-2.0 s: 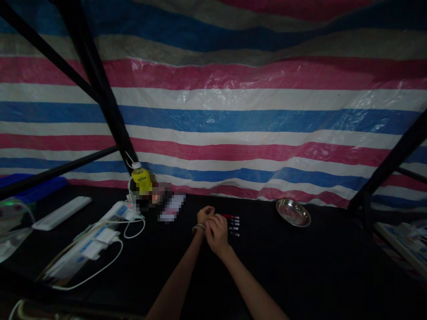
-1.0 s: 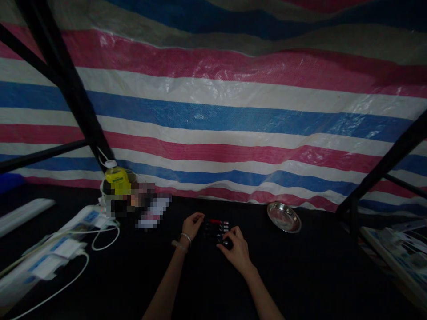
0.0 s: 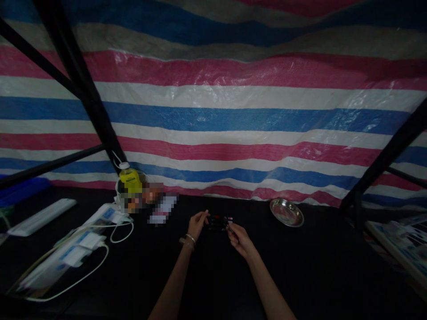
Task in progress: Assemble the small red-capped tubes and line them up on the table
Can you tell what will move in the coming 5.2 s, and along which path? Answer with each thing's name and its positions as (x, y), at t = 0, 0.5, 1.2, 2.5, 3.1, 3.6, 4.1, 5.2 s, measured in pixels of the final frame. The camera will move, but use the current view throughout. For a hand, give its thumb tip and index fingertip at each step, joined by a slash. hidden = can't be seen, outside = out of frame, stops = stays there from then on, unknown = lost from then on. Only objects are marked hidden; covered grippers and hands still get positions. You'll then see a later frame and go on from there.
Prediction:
left hand: (207, 211)/(210, 217) (220, 226)/(217, 235) (226, 236)/(216, 234) (224, 230)/(222, 228) (210, 217)/(211, 218) (209, 217)/(210, 218) (208, 217)/(209, 220) (218, 225)/(215, 213)
right hand: (231, 224)/(228, 228) (225, 228)/(225, 229) (255, 227)/(253, 223) (245, 223)/(241, 218) (233, 225)/(232, 229) (235, 225)/(232, 228) (233, 225)/(230, 225) (234, 222)/(235, 220)

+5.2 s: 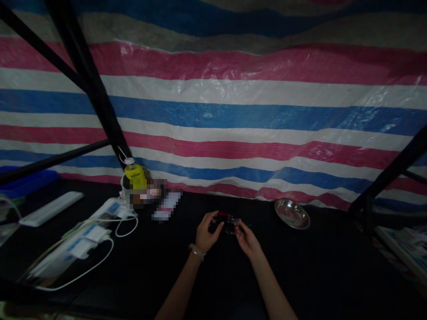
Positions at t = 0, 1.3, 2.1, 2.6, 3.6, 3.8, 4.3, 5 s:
black pen-like tube: (227, 222) (227, 222) (227, 222) (227, 222) (226, 228) (224, 230) (223, 237) (223, 237)
left hand: (221, 223)/(219, 212) (219, 221)/(219, 224) (218, 225)/(220, 222) (216, 224)/(217, 217) (223, 223)/(228, 221) (221, 221)/(226, 218) (209, 215)/(210, 213) (209, 215)/(209, 214)
right hand: (238, 221)/(239, 220) (254, 219)/(252, 215) (246, 225)/(242, 222) (240, 228)/(237, 227) (228, 229)/(224, 226) (228, 231)/(223, 228) (230, 234)/(227, 235) (220, 241)/(218, 237)

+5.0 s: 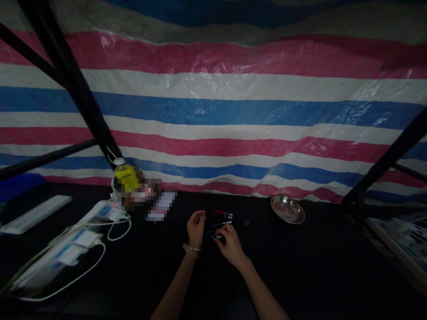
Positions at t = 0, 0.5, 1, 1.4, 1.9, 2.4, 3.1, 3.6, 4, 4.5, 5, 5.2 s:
black pen-like tube: (220, 236) (227, 217) (220, 225) (219, 222) (221, 218) (222, 222) stops
left hand: (204, 214)/(205, 213) (207, 213)/(208, 213) (214, 219)/(216, 216) (215, 218)/(214, 220) (214, 217)/(214, 216) (214, 222)/(217, 220) (218, 221)/(217, 218) (215, 220)/(215, 216) (213, 219)/(214, 214) (211, 218)/(211, 212) (209, 215)/(207, 209) (212, 216)/(210, 209)
right hand: (216, 239)/(214, 236) (231, 221)/(229, 221) (223, 227)/(222, 229) (228, 224)/(224, 222) (238, 217)/(237, 213) (248, 215)/(246, 212) (241, 222)/(240, 219) (232, 227)/(231, 227) (236, 224)/(233, 220) (235, 222)/(232, 219) (239, 218)/(238, 215) (234, 220)/(233, 218)

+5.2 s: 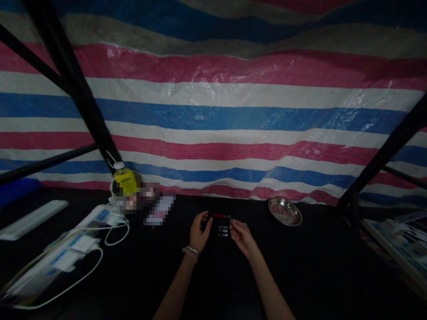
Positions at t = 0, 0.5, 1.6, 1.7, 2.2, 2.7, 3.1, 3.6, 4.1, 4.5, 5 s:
right hand: (233, 223)/(232, 221) (228, 227)/(225, 225) (239, 222)/(236, 222) (238, 223)/(235, 223) (235, 226)/(236, 222) (236, 221)/(236, 217) (233, 218)/(231, 215) (235, 215)/(235, 213) (228, 221)/(226, 219) (224, 222)/(223, 220) (227, 221)/(226, 218)

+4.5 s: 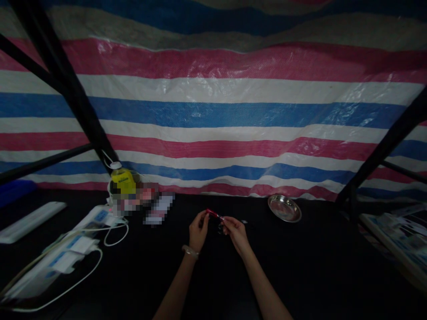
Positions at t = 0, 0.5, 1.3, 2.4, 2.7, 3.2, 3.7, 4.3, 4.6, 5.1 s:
left hand: (208, 216)/(208, 211) (213, 216)/(212, 216) (211, 214)/(212, 213) (204, 216)/(209, 212) (201, 218)/(208, 211) (204, 218)/(209, 212) (205, 219)/(210, 214) (198, 216)/(201, 216) (197, 214)/(196, 216) (196, 215)/(193, 224)
right hand: (224, 220)/(223, 218) (227, 219)/(226, 216) (243, 213)/(241, 213) (246, 219)/(247, 214) (243, 219)/(249, 214) (233, 217)/(242, 213) (232, 217)/(241, 214) (236, 214)/(242, 212) (238, 215)/(241, 214) (242, 218)/(243, 217)

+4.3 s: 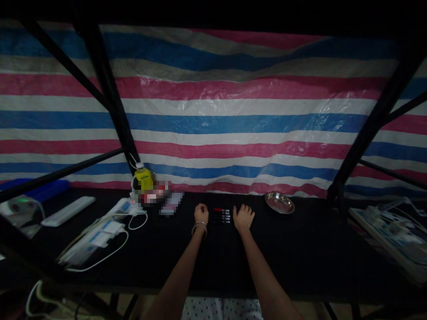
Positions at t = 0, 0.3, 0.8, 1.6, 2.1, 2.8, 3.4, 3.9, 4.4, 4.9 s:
left hand: (204, 208)/(207, 208) (203, 207)/(203, 208) (202, 208)/(200, 214) (204, 208)/(201, 214) (206, 208)/(202, 214) (210, 209)/(208, 215) (238, 220)/(242, 215) (234, 219)/(237, 217) stops
right hand: (236, 207)/(242, 206) (238, 206)/(241, 207) (242, 209)/(242, 210) (239, 209)/(240, 210) (242, 210)/(242, 209) (241, 219)/(242, 218) (242, 221)/(241, 219) (242, 220)/(240, 218) (240, 215)/(238, 215) (240, 213)/(238, 215)

